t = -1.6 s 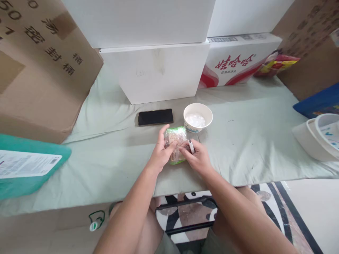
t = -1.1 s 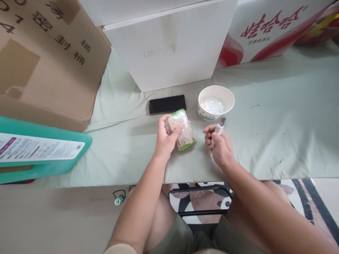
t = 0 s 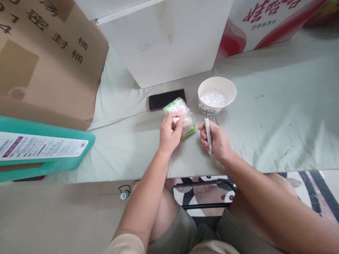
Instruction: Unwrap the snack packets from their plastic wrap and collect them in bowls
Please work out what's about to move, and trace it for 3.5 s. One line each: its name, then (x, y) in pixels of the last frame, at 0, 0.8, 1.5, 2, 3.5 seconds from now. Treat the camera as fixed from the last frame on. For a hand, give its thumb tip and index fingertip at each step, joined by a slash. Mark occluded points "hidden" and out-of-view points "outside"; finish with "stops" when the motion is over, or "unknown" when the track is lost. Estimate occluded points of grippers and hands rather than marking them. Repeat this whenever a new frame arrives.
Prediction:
green-edged cracker packets: (180, 119) (184, 116) (163, 113) (187, 127) (192, 130)
clear plastic wrap sheet: (180, 116) (184, 114) (162, 110) (187, 125) (194, 129)
white utility knife: (208, 133) (194, 123) (190, 128) (206, 123) (211, 121)
left hand: (180, 122)/(181, 117) (185, 121)/(176, 117) (156, 110)/(145, 114) (183, 125)/(175, 116) (165, 119)/(163, 118)
right hand: (204, 123)/(200, 128) (196, 123)/(197, 125) (192, 131)/(195, 132) (211, 126)/(207, 123) (223, 118)/(220, 120)

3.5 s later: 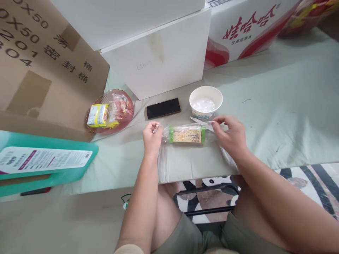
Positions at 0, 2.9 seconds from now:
green-edged cracker packets: (187, 135) (187, 142)
clear plastic wrap sheet: (188, 134) (183, 148)
left hand: (162, 127)/(160, 126) (133, 138)/(131, 138)
right hand: (213, 122)/(211, 124) (203, 142)/(212, 157)

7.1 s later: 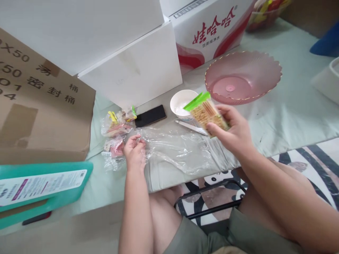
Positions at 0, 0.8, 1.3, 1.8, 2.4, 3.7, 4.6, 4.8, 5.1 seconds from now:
green-edged cracker packets: (208, 115) (232, 106) (230, 87) stops
clear plastic wrap sheet: (175, 150) (174, 149) (177, 148) (167, 146) (169, 151) (172, 143) (177, 142) (172, 146) (174, 150)
left hand: (145, 142)/(139, 137) (145, 144)/(139, 137) (150, 141)/(142, 136) (139, 143)/(140, 141) (137, 143)/(130, 142) (142, 139)/(136, 141) (142, 140)/(135, 142) (141, 140)/(137, 141) (142, 143)/(140, 139)
right hand: (207, 125)/(210, 110) (230, 113)/(234, 98) (250, 85)/(249, 75) (189, 173)/(184, 167) (197, 175)/(188, 154) (198, 133)/(204, 121) (209, 126)/(211, 129) (196, 146)/(200, 128) (198, 156)/(200, 132)

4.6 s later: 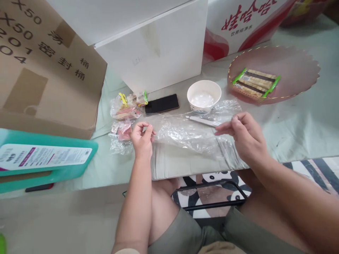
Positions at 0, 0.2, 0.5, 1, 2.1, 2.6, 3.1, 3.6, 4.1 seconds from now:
clear plastic wrap sheet: (191, 132) (184, 136) (184, 141) (184, 143) (197, 145) (195, 135) (207, 162) (194, 142) (191, 146)
left hand: (154, 125)/(145, 127) (152, 125)/(147, 126) (151, 129)/(150, 125) (159, 131)/(161, 125) (155, 121)/(160, 121) (188, 143)/(188, 140) (182, 147)/(188, 147) (183, 128)/(183, 123) (176, 129)/(185, 138)
right hand: (231, 119)/(230, 123) (212, 138)/(217, 121) (209, 150)/(213, 126) (196, 166)/(184, 160) (204, 134)/(204, 133) (203, 140)/(211, 114) (221, 146)/(216, 143) (204, 130)/(207, 119) (199, 135)/(199, 127)

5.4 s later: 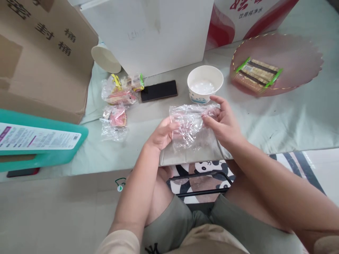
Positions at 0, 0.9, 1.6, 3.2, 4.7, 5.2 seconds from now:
clear plastic wrap sheet: (191, 126) (191, 125) (196, 118) hidden hidden hidden
plastic-wrapped pink snack packets: (116, 119) (116, 119) (116, 119) hidden (118, 120) (115, 130)
left hand: (180, 120)/(183, 118) (172, 113)/(174, 119) (184, 120)/(182, 112) (202, 91)/(205, 93) (120, 113)/(102, 103) (122, 129)/(113, 125)
right hand: (202, 115)/(208, 98) (205, 117)/(204, 121) (195, 123)/(204, 123) (207, 119)/(208, 120) (193, 131)/(193, 133) (190, 135)/(191, 136)

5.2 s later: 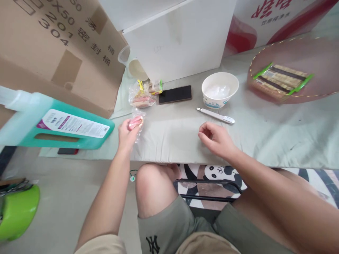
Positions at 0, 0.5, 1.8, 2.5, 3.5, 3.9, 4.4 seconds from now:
plastic-wrapped pink snack packets: (136, 124) (208, 120) (209, 121) (211, 122) (199, 112) (197, 110) (196, 109)
left hand: (141, 125)/(134, 121) (199, 122)/(206, 115) (199, 127)/(196, 121) (209, 133)/(208, 109) (199, 117)/(199, 113) (198, 114)/(197, 112) (199, 114)/(183, 102)
right hand: (200, 135)/(201, 136) (210, 120)/(213, 107) (214, 118)/(211, 118) (212, 124)/(210, 117) (223, 122)/(222, 111) (226, 128)/(227, 131) (214, 121)/(213, 134)

